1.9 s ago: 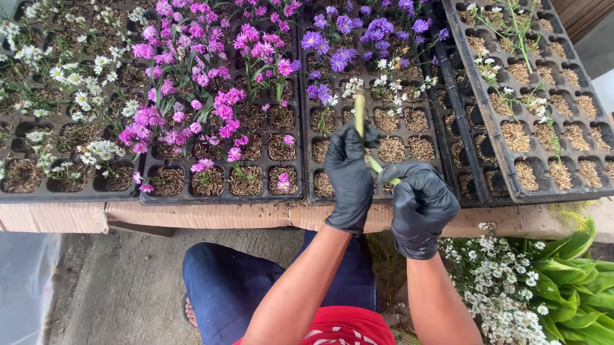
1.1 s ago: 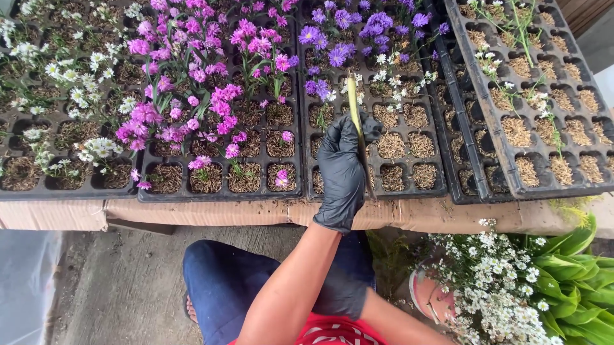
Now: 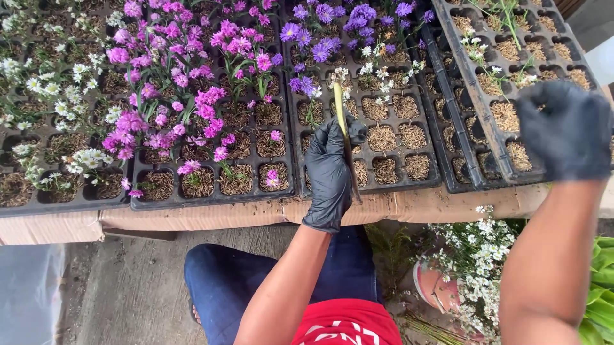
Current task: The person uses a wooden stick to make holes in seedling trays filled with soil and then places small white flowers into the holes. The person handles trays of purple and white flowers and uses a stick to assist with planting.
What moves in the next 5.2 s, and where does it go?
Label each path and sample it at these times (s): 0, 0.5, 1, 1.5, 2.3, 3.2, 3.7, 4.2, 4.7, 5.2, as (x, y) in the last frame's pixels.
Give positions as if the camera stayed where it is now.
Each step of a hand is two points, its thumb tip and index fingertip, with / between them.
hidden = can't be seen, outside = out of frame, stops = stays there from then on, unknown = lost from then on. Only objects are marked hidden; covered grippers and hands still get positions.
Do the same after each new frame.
wooden stick: (347, 144) (346, 148) (349, 153) (346, 158) (348, 158) (352, 160) (349, 161) (345, 155) (363, 167) (417, 156)
white flower sprig with several blossoms: (477, 53) (493, 38) (425, 84) (429, 83) (412, 83) (405, 82) stops
left hand: (337, 129)/(341, 118) (336, 133)/(342, 123) (339, 137)/(345, 132) (337, 141)/(341, 136) (339, 142)/(344, 135) (343, 144)/(348, 139) (340, 144)/(347, 136) (335, 136)/(339, 132) (334, 134)/(335, 127) (343, 141)/(347, 138)
right hand: (521, 89)/(518, 115) (516, 79)/(506, 74) (414, 97)/(417, 88) (419, 101)/(420, 100) (410, 101)/(415, 102) (409, 133)/(404, 117) (450, 111)/(445, 110) (355, 192)/(350, 183) (391, 211)/(392, 192) (413, 161)/(414, 147)

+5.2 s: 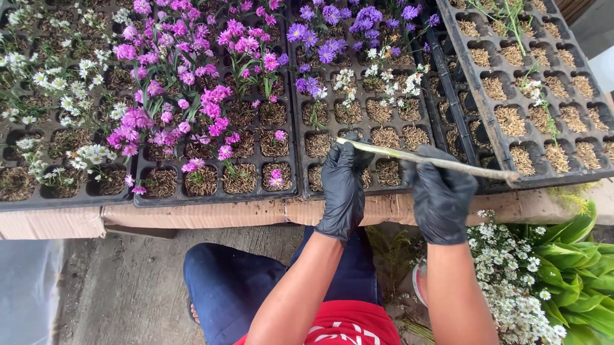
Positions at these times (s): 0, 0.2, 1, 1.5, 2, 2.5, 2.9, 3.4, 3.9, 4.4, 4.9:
wooden stick: (422, 159) (418, 156) (360, 103) (341, 98) (351, 96) (347, 105) (346, 110) (340, 108) (342, 102) (342, 108) (333, 113)
left hand: (348, 143)/(352, 140) (345, 144)/(350, 140) (376, 169)/(378, 162) (385, 172)/(380, 164) (390, 171)/(382, 163) (378, 174)/(382, 166) (382, 174)/(383, 168) (385, 175)/(385, 169) (382, 180)/(386, 169) stops
right hand: (419, 163)/(420, 150) (393, 147)/(391, 140) (340, 123)/(337, 127) (320, 122)/(325, 125) (321, 121)/(331, 121) (337, 96)/(341, 97) (326, 107)/(329, 110) (317, 110)/(322, 110) (352, 77)/(369, 39) (353, 71)/(357, 60) (337, 84)/(335, 76)

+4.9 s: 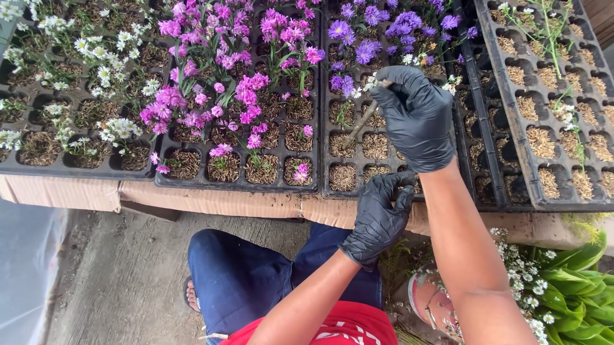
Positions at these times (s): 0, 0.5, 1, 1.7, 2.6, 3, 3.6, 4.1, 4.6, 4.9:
wooden stick: (369, 113) (365, 111) (367, 111) (369, 113) (359, 114) (356, 117) (360, 112) (379, 110) (454, 116) (450, 141)
right hand: (378, 85)/(377, 76) (374, 86)/(375, 68) (382, 84)/(373, 73) (376, 85)/(389, 69) (357, 91)/(358, 73) (357, 99)/(376, 71) (366, 92)/(372, 64) (396, 84)/(401, 66) (498, 109)/(510, 108) (496, 150)/(503, 150)

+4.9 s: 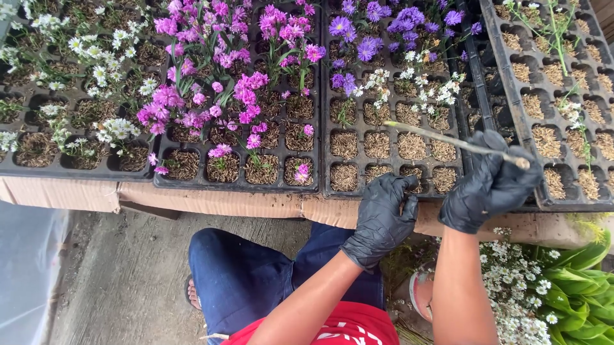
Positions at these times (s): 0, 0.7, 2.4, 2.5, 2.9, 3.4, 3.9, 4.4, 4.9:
wooden stick: (455, 142) (430, 166) (414, 147) stops
small white flower sprig: (578, 124) (578, 124) (578, 124) (578, 124) (583, 122) (477, 126) (367, 130) (352, 133) (350, 130)
left hand: (411, 200)/(414, 178) (397, 203)/(385, 158) (404, 205)/(386, 159) (404, 206)/(387, 159) (403, 205)/(385, 158) (403, 205)/(385, 155) (403, 213)/(386, 162) (409, 200)/(388, 158) (407, 217)/(388, 161)
right hand: (502, 151)/(509, 151) (460, 197)/(472, 199) unknown

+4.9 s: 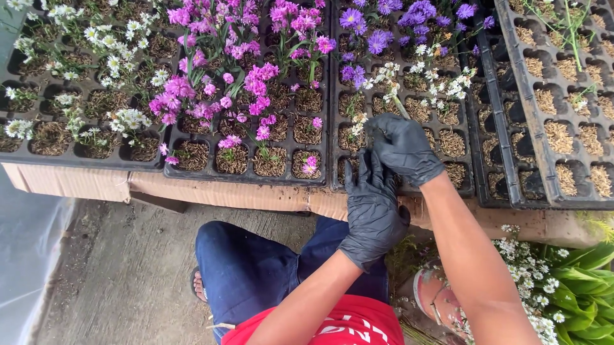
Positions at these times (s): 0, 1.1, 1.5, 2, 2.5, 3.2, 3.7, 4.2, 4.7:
wooden stick: (403, 111) (403, 111) (418, 142) (453, 151) (439, 167) (449, 136) (436, 117) (423, 114) (494, 124)
left hand: (414, 214)/(396, 158) (411, 210)/(388, 157) (406, 212)/(391, 160) stops
right hand: (370, 137)/(364, 133) (406, 149)/(380, 130) (425, 163)/(433, 161) (478, 173)/(478, 171) (467, 189)/(496, 195) (468, 138)/(478, 126) (457, 104)/(449, 99) (432, 96)/(435, 97) (529, 128)/(532, 128)

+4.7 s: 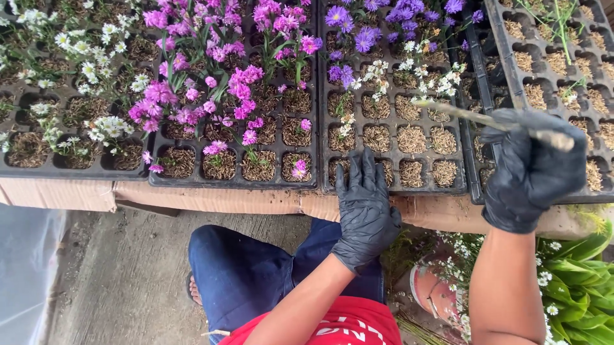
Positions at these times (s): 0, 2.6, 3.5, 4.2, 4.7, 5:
wooden stick: (485, 120) (402, 172) stops
small white flower sprig: (570, 97) (581, 77) (388, 139) (379, 134) stops
left hand: (395, 212)/(382, 160) (417, 264)/(389, 221) (418, 260)/(384, 232) (416, 259)/(385, 224) stops
right hand: (520, 124)/(522, 123) (597, 70)/(610, 83) (386, 146)/(376, 135) (376, 138)/(375, 133) (382, 144)/(373, 125) (389, 144)/(371, 133)

